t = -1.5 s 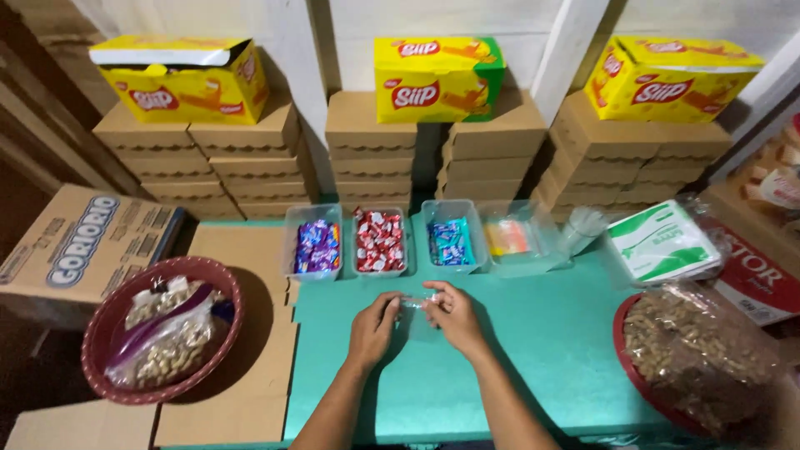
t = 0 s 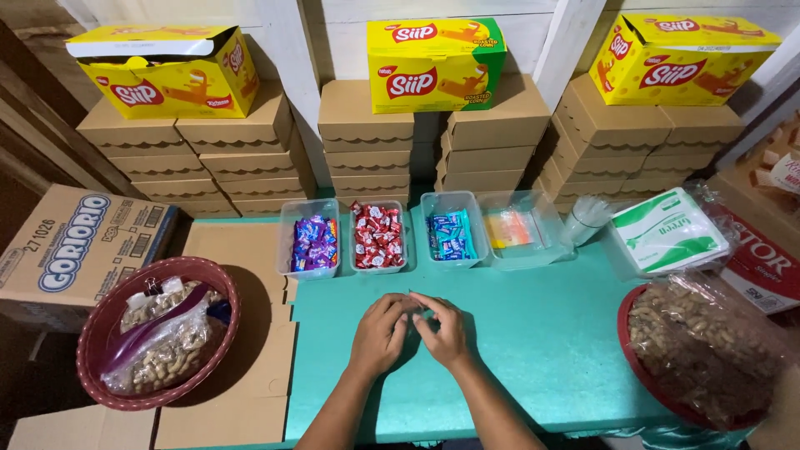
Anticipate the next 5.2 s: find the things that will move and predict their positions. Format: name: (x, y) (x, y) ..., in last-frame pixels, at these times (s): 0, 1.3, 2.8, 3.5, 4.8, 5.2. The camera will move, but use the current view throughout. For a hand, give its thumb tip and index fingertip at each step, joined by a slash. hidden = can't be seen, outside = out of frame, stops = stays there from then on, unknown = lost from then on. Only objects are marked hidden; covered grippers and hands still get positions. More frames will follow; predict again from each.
small clear plastic bag: (411, 312) (414, 291) (415, 302) (418, 294) (414, 291) (416, 282)
left hand: (404, 314)/(419, 309) (403, 279)/(409, 278) (420, 293)/(418, 288) (419, 296)/(418, 293) (403, 290)/(402, 293) (418, 295)/(417, 297)
right hand: (417, 317)/(411, 292) (424, 281)/(422, 285) (422, 281)/(423, 286) (424, 288)/(421, 283) (431, 285)/(422, 286) (424, 287)/(418, 282)

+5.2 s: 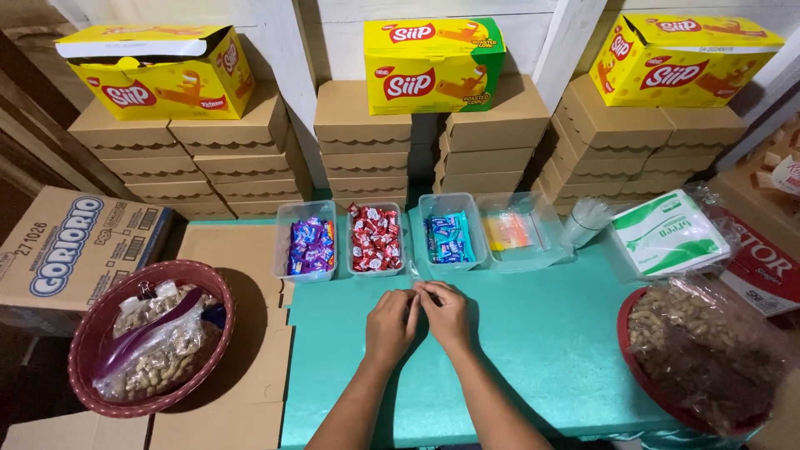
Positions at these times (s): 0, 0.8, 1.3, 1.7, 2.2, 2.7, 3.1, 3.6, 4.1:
small clear plastic bag: (415, 285) (417, 304) (419, 303) (419, 296) (412, 295) (422, 297) (416, 295) (431, 293) (430, 291)
left hand: (417, 299)/(416, 301) (430, 315)/(415, 275) (430, 315)/(420, 281) (423, 303)/(414, 281) (413, 297)/(406, 279) (424, 306)/(419, 280) (401, 294)/(401, 274) (321, 244)/(318, 233) (312, 220)/(311, 226)
right hand: (423, 290)/(417, 285) (418, 290)/(420, 304) (422, 289)/(424, 299) (440, 286)/(436, 274) (411, 305)/(413, 277) (410, 306)/(415, 285) (413, 304)/(414, 283) (416, 301)/(422, 280) (416, 302)/(424, 278)

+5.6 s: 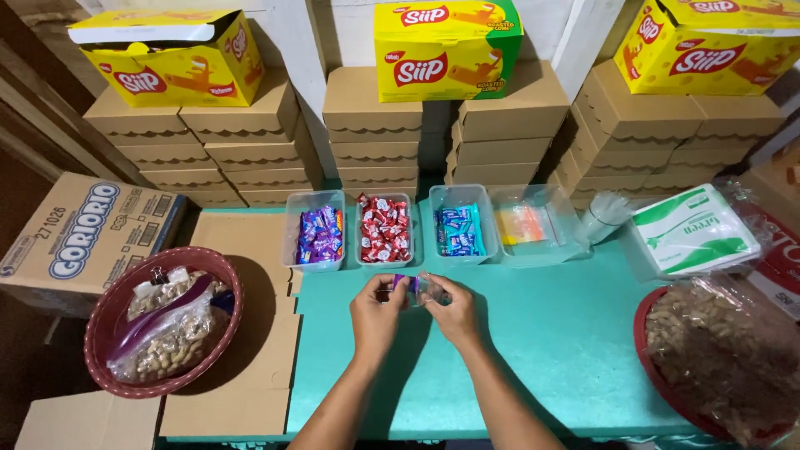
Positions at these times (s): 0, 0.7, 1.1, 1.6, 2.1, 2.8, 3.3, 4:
small clear plastic bag: (430, 291) (432, 294) (428, 297) (429, 297) (408, 293) (402, 292) stops
purple wrapped candy: (404, 284) (417, 288) (426, 299) (429, 300) hidden hidden (401, 299) (398, 296)
left hand: (405, 282)/(405, 283) (417, 292)/(406, 278) (438, 300)/(424, 278) (441, 316)/(430, 275) (421, 302)/(402, 273) (413, 294)/(400, 277) (421, 290)/(405, 273) (418, 289)/(399, 272)
right hand: (420, 296)/(422, 273) (426, 300)/(420, 274) (420, 300)/(425, 277) (410, 305)/(419, 286) (411, 305)/(414, 284) (420, 272)/(417, 262) (362, 203)/(351, 187) (373, 198)/(375, 205)

